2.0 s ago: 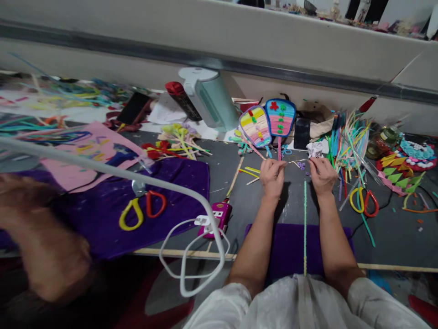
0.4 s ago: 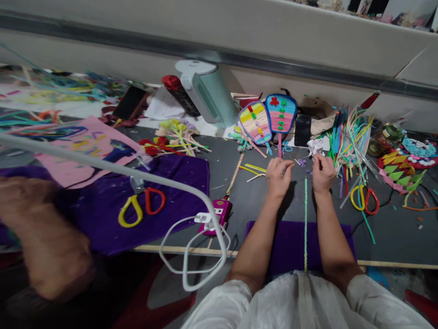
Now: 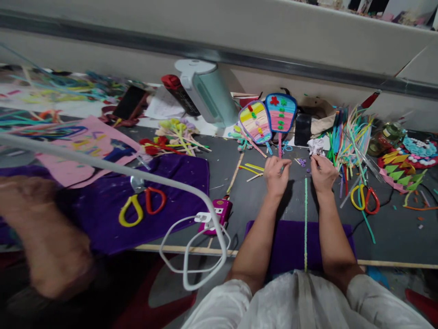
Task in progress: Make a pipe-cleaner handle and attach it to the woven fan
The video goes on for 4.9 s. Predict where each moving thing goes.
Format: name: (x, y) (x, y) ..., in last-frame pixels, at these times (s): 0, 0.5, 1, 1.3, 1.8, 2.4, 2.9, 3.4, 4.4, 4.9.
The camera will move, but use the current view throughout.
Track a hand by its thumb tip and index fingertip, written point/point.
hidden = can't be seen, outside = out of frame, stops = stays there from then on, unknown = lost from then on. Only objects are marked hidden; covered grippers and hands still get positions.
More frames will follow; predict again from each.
left hand: (290, 163)/(292, 164) (288, 161)/(289, 162) (285, 159)/(285, 157) (285, 159)/(284, 157) (286, 159)/(282, 153) (294, 162)/(290, 159) (287, 161)/(287, 156) (288, 163)/(291, 158) (291, 165)/(294, 163) (289, 164)/(293, 163)

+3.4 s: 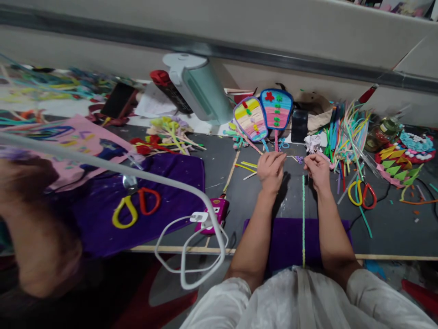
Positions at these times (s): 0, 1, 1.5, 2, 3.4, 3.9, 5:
left hand: (283, 160)/(287, 155) (287, 162)/(290, 160) (285, 161)/(289, 160) (281, 159)/(284, 159) (271, 156)/(273, 155) (271, 157)/(274, 152) (276, 156)/(276, 154)
right hand: (304, 158)/(306, 161) (308, 155)/(308, 159) (307, 156)/(307, 159) (305, 158)/(305, 161) (305, 160)/(303, 162) (304, 161)/(303, 163) (300, 164)/(297, 165)

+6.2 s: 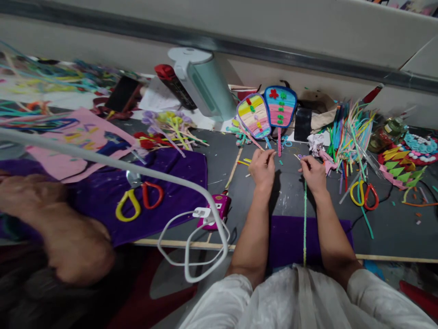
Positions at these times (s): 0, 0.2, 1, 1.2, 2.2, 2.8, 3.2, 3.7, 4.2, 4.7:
thin metal wire: (290, 154) (290, 155) (289, 156) (289, 156) (288, 155) (289, 158) (288, 160) (310, 157) (318, 148) (321, 149)
blue-rimmed woven fan: (280, 106) (280, 106) (280, 106) (280, 106) (280, 106) (280, 106) (280, 106) (280, 106) (282, 107) (286, 126)
left hand: (274, 153)/(275, 152) (274, 152)/(276, 152) (274, 153)/(276, 152) (273, 152)/(274, 152) (270, 151)/(272, 151) (270, 153)/(270, 152) (277, 156)/(277, 155) (269, 146)/(268, 147) (276, 121)/(268, 117) unknown
right hand: (303, 162)/(299, 165) (302, 162)/(300, 165) (300, 161)/(300, 165) (300, 161)/(299, 164) (300, 161)/(300, 162) (306, 161)/(304, 161) (299, 166)/(296, 166) (312, 153)/(311, 156) (320, 151)/(317, 152) (323, 149)/(320, 151)

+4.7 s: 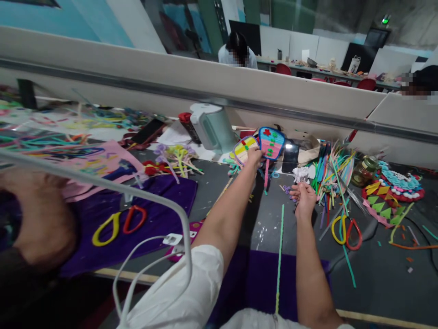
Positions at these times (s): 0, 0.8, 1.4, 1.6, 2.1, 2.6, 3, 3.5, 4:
thin metal wire: (300, 182) (302, 185) (292, 185) (292, 184) (288, 184) (287, 184) (285, 185) stops
blue-rimmed woven fan: (271, 161) (270, 198) (263, 198) (262, 198) (260, 198) stops
right hand: (301, 183)/(300, 184) (304, 184)/(304, 184) (294, 185)/(294, 186) (292, 185)/(293, 186) (289, 187)/(289, 188) (287, 187)/(287, 188) stops

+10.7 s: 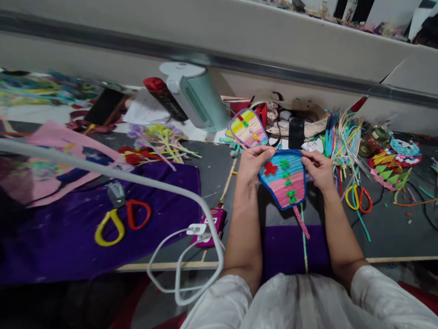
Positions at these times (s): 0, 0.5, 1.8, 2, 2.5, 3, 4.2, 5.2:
blue-rimmed woven fan: (284, 179) (288, 179) (296, 179) (296, 179) (296, 181) stops
left hand: (278, 151)/(275, 151) (278, 152)/(278, 151) (286, 154)/(290, 152) (288, 154)/(292, 152) (290, 154)/(291, 156) (292, 155)/(292, 159) (291, 155)/(288, 157) (294, 157)/(290, 157)
right hand: (304, 158)/(301, 154) (306, 156)/(304, 152) (318, 153)/(315, 155) (319, 154)/(316, 155) (315, 156)/(311, 153) (314, 156)/(311, 159) (315, 162)/(312, 158) (317, 160)/(314, 156)

